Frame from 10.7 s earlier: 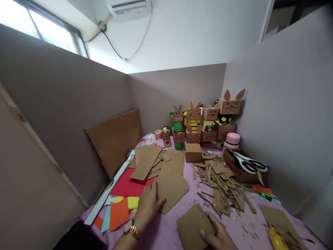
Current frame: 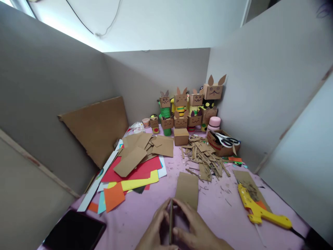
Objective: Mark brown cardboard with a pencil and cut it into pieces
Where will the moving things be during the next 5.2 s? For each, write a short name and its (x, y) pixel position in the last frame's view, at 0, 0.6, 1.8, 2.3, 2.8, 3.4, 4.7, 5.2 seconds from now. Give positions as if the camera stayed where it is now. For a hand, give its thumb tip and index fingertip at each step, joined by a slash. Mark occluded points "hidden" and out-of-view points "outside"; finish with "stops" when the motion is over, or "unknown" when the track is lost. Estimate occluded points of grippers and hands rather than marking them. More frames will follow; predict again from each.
small brown cardboard rectangle: (171, 222) (171, 224) (168, 228) (168, 228) (169, 230) (168, 227) stops
small brown cardboard rectangle: (187, 194) (186, 196) (177, 205) (178, 206) (178, 206) (177, 206) (178, 203) (180, 203)
left hand: (180, 249)/(172, 214) outside/(169, 200) outside/(163, 201) outside/(170, 203) outside/(171, 202) (168, 219)/(169, 200) (169, 199)/(175, 198) (168, 199)/(173, 199)
right hand: (174, 234)/(172, 200) (193, 200)/(192, 190) (186, 205)/(178, 202) (185, 203)/(179, 202) (185, 204)/(179, 201) (185, 203)/(177, 203) (183, 203)/(177, 201) (191, 188)/(186, 183)

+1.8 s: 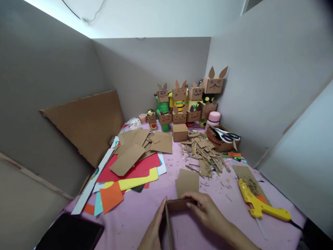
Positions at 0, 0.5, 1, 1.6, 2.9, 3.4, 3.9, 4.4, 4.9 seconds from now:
small brown cardboard rectangle: (189, 183) (189, 183) (189, 183) (189, 183) (189, 183) (189, 183) (204, 196) (201, 217) (195, 217)
left hand: outside/(163, 200) outside/(171, 201) outside/(172, 201) (170, 220)/(170, 198) (170, 199)/(176, 197) (169, 199)/(174, 197) stops
right hand: (188, 203)/(179, 201) (187, 202)/(180, 201) (187, 202)/(180, 200) (187, 202)/(179, 201) (185, 202)/(178, 199) (192, 186)/(186, 181) (207, 198)/(210, 201) (200, 229)/(192, 200) (188, 245)/(192, 197)

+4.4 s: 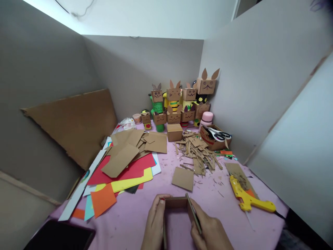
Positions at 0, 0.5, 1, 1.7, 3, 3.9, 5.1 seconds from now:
small brown cardboard rectangle: (194, 215) (189, 215) (193, 218) (194, 219) (185, 239) (184, 241) outside
small brown cardboard rectangle: (183, 178) (183, 178) (183, 178) (183, 178) (183, 178) (183, 178) (196, 209)
right hand: (194, 226)/(186, 199) (182, 243)/(186, 196) (189, 237)/(185, 197) (188, 249)/(188, 196) outside outside/(185, 212) (197, 218)/(192, 196)

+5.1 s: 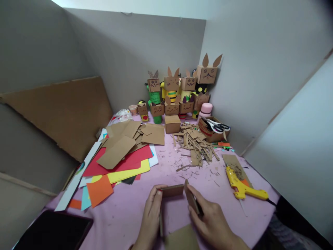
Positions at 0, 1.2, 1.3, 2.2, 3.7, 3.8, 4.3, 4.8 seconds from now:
small brown cardboard rectangle: (182, 238) (178, 229) (179, 230) (175, 230) (180, 228) (180, 228) (182, 228) (183, 229)
small brown cardboard rectangle: (192, 199) (201, 196) stops
left hand: (161, 189)/(166, 186) (161, 190)/(166, 188) (160, 190)/(166, 188) (160, 191)/(166, 190) (162, 191)/(168, 190) (163, 191)/(168, 190) (165, 193)/(175, 190) (172, 194)/(174, 184)
right hand: (193, 206)/(188, 186) (194, 229)/(187, 231) (193, 228)/(187, 234) (184, 230)/(180, 232) (192, 228)/(187, 233) (191, 229)/(187, 234) (191, 229)/(187, 234) (192, 232)/(187, 233)

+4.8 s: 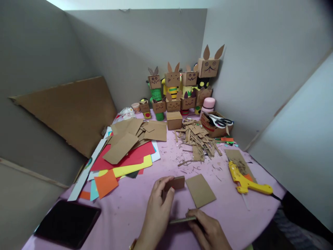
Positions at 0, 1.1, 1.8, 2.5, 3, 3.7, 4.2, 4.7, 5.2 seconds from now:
small brown cardboard rectangle: (201, 190) (201, 190) (201, 190) (198, 196) (193, 197) stops
left hand: (172, 187)/(174, 178) (183, 206)/(171, 177) (165, 195)/(173, 178) stops
right hand: (191, 223)/(187, 224) (191, 221)/(186, 224) (191, 225)/(185, 222) (201, 197)/(197, 184) (201, 203)/(195, 181) (200, 209)/(191, 184) (194, 203)/(187, 182) (192, 239)/(190, 179) (185, 237)/(185, 176)

